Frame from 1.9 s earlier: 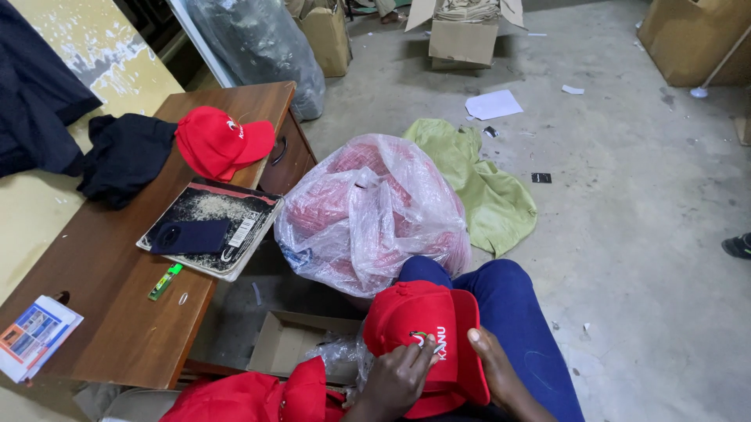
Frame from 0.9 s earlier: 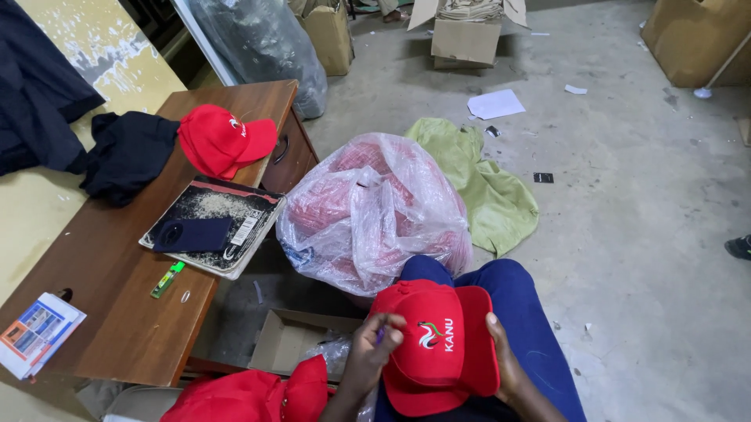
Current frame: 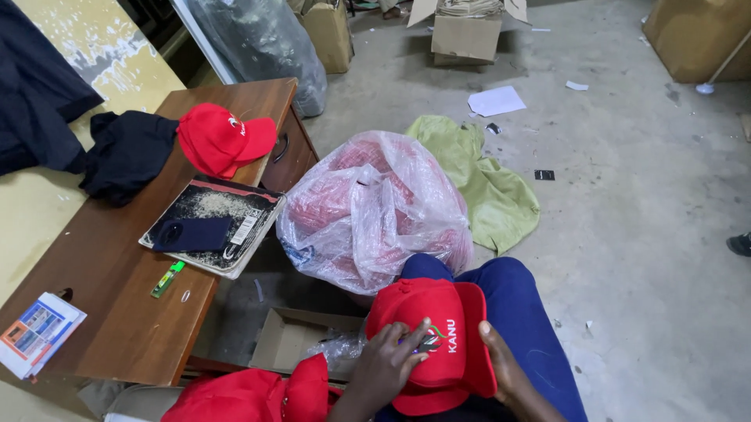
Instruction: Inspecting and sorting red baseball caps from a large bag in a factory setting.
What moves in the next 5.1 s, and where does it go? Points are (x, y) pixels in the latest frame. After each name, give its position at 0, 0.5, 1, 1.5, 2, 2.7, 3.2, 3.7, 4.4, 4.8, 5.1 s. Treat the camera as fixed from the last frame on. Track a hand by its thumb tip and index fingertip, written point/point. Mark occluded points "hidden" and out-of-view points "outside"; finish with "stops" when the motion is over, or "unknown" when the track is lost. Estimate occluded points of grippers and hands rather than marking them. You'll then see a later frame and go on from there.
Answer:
red KANU baseball cap: (432, 332) (429, 332) (428, 332) (431, 333) (430, 336) (422, 330) (424, 307) (419, 300) (330, 318) (140, 330) (128, 315)
small thread snips: (426, 345) (428, 349) (429, 345) (431, 345) (423, 379) (347, 304) (400, 338) (459, 376) (414, 348) (292, 326) (208, 310)
left hand: (425, 357)/(428, 319) (421, 354)/(430, 336) (423, 351)/(434, 331) (421, 348)/(433, 334) (446, 381)/(456, 379) (363, 301)/(372, 287) (380, 323)/(393, 286) (451, 371)/(458, 335) (393, 339)/(391, 316) (228, 308)/(214, 291) (195, 317)/(185, 302)
right hand: (480, 323)/(451, 310) (466, 326)/(443, 311) (467, 325)/(441, 310) (474, 320)/(445, 311) (484, 319)/(447, 312) (491, 357)/(468, 344) (464, 323)/(450, 306) (478, 313)/(443, 310) (453, 328)/(412, 332) (451, 342)/(417, 338) (448, 347)/(427, 341)

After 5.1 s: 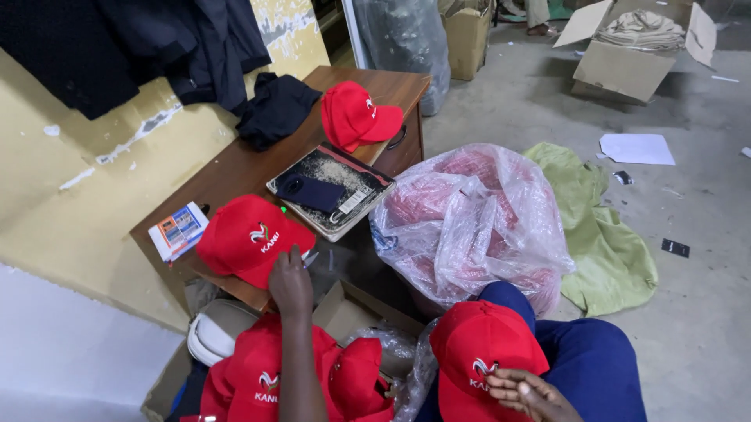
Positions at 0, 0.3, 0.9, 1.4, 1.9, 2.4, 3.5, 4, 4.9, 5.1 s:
red KANU baseball cap: (485, 355) (485, 355) (525, 359) (533, 369) (561, 369) (593, 358) (607, 358) (596, 353) (607, 357) (600, 357)
small thread snips: (309, 260) (366, 271) (425, 302) (479, 332) (455, 309) (445, 322) (495, 369) (499, 375) (508, 377) (508, 376)
left hand: (297, 262)/(294, 246) (367, 272)/(372, 258) (476, 323)/(478, 311) (481, 333)/(490, 318) (468, 310)/(463, 320) (452, 317)/(459, 320) (499, 385)/(510, 363) (498, 384)/(510, 366) stops
right hand: (521, 386)/(497, 370) outside/(486, 400) outside/(508, 420) (523, 405)/(530, 414) (592, 387)/(554, 366) (572, 415)/(542, 356) (573, 379)/(533, 352) (568, 379)/(532, 351) (565, 382)/(536, 353) (563, 387)/(537, 356)

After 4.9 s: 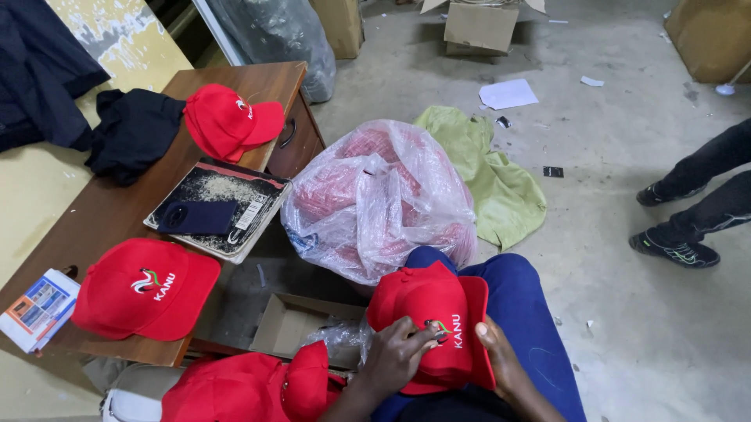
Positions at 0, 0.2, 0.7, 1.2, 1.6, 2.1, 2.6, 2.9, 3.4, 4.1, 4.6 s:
right hand: (477, 323)/(453, 305) (477, 328)/(455, 307) (477, 328)/(454, 306) (481, 337)/(459, 308) (478, 343)/(459, 311) (475, 344)/(456, 313) (481, 342)/(459, 313) (483, 326)/(458, 305) stops

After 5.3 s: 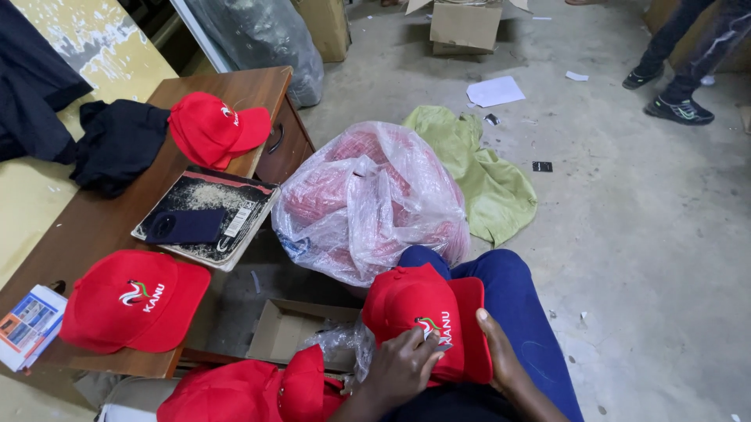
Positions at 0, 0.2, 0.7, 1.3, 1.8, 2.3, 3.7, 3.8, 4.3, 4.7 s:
small thread snips: (440, 346) (439, 344) (440, 338) (440, 339) (436, 341) (410, 328) (409, 323) (410, 321) (409, 320) (412, 334)
left hand: (439, 352)/(438, 339) (437, 351)/(438, 334) (436, 346)/(440, 336) (438, 349)/(438, 335) (439, 350)/(436, 332) (413, 336)/(416, 315) (407, 330)/(409, 313) (408, 329)/(410, 313) (410, 324)/(413, 310) (414, 341)/(413, 319)
right hand: (478, 308)/(448, 303) (474, 308)/(447, 305) (475, 307)/(448, 301) (478, 306)/(449, 299) (483, 327)/(440, 310) (480, 327)/(442, 310) (485, 329)/(449, 315) (485, 329)/(449, 315) (486, 324)/(448, 313) (489, 321)/(447, 308)

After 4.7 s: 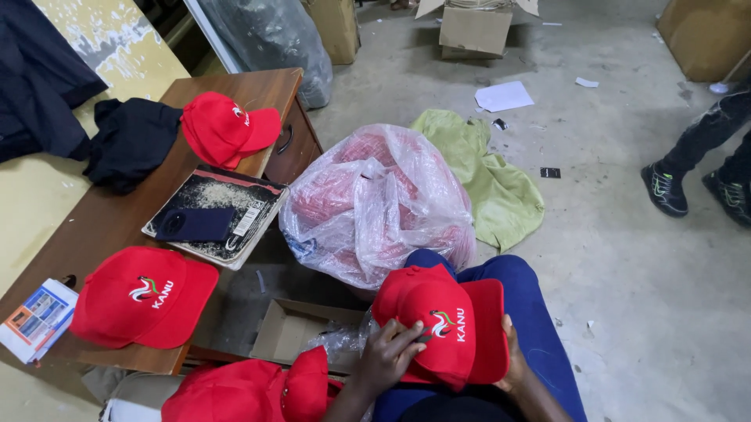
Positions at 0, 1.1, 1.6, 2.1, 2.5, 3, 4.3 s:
red KANU baseball cap: (442, 325) (453, 316) (390, 287) (132, 301) (129, 296) (135, 299) (135, 299)
red KANU baseball cap: (390, 300) (390, 300) (390, 300) (390, 300) (390, 300) (413, 324) (447, 320)
small thread snips: (420, 338) (425, 379) (292, 343) (191, 315) (195, 313) hidden (374, 306)
left hand: (422, 344)/(421, 323) (452, 375)/(466, 351) (400, 339)/(407, 320) (184, 320)/(171, 298) (216, 304)/(168, 298) (391, 273)/(398, 268) (385, 298)/(393, 288)
right hand: (498, 327)/(456, 312) (493, 346)/(458, 324) (463, 369)/(434, 336) (463, 346)/(443, 332) (454, 371)/(445, 353) (441, 382)/(421, 363) (486, 333)/(483, 310)

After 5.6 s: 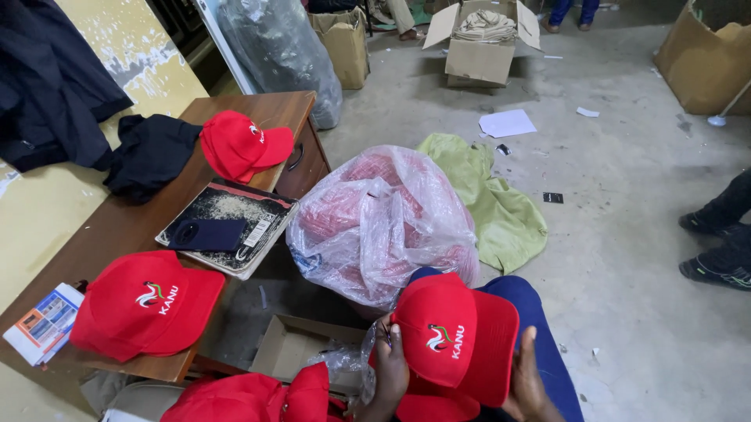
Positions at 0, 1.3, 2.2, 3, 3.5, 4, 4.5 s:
red KANU baseball cap: (452, 335) (448, 320) stops
small thread snips: (385, 334) (438, 351) (440, 344) (439, 340) (441, 358) stops
left hand: (393, 325)/(398, 316) (437, 361)/(442, 334) (433, 354)/(442, 335) (434, 350)/(441, 331) (437, 364)/(443, 340) stops
right hand: (528, 330)/(471, 324) (477, 357)/(451, 329) (472, 358)/(452, 330) (472, 360)/(452, 333) (481, 342)/(453, 327) (475, 348)/(452, 332) (481, 342)/(454, 332)

